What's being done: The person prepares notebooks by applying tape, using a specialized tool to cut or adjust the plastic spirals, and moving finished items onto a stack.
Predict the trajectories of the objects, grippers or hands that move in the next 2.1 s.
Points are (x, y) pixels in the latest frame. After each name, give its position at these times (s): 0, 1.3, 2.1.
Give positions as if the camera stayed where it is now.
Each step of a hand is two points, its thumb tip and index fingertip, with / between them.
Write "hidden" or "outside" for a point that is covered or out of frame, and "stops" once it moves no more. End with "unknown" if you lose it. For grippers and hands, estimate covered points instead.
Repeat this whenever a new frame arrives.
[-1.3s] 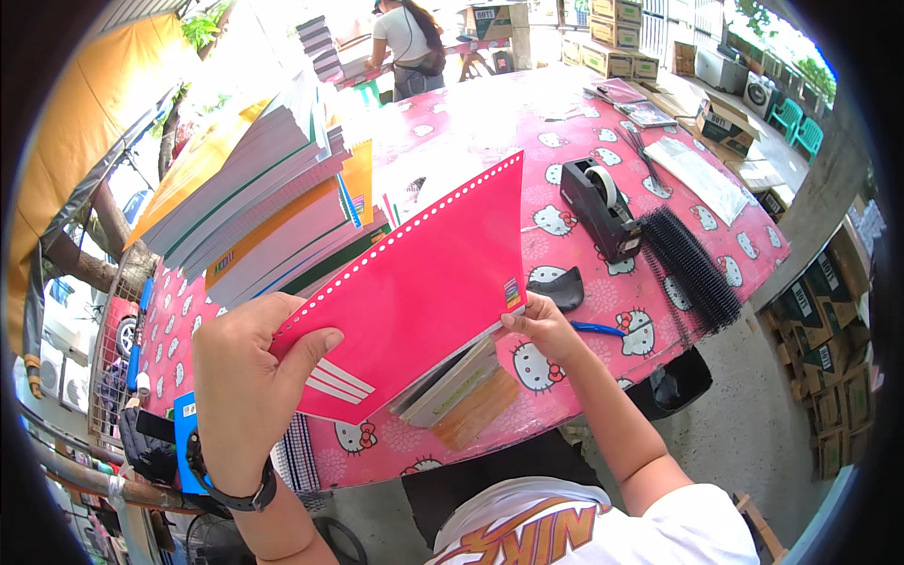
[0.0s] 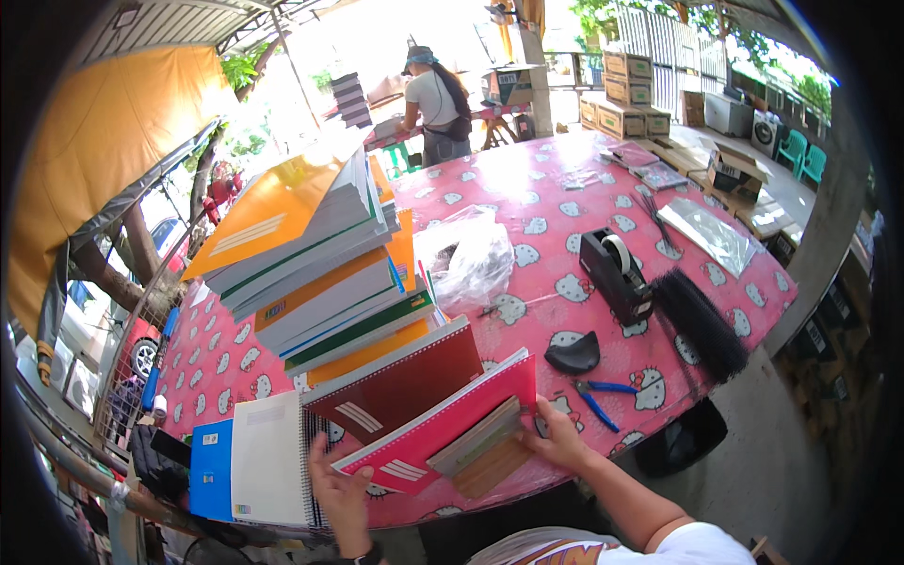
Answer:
pink punched notebook: (435, 424) (399, 449) (435, 436)
black plastic spiral coil: hidden (688, 299) (547, 437)
left hand: (375, 462)/(337, 433) (332, 461)/(280, 437) (506, 467)/(496, 457)
right hand: (523, 435)/(525, 394) (693, 301)/(699, 299) (509, 457)/(520, 432)

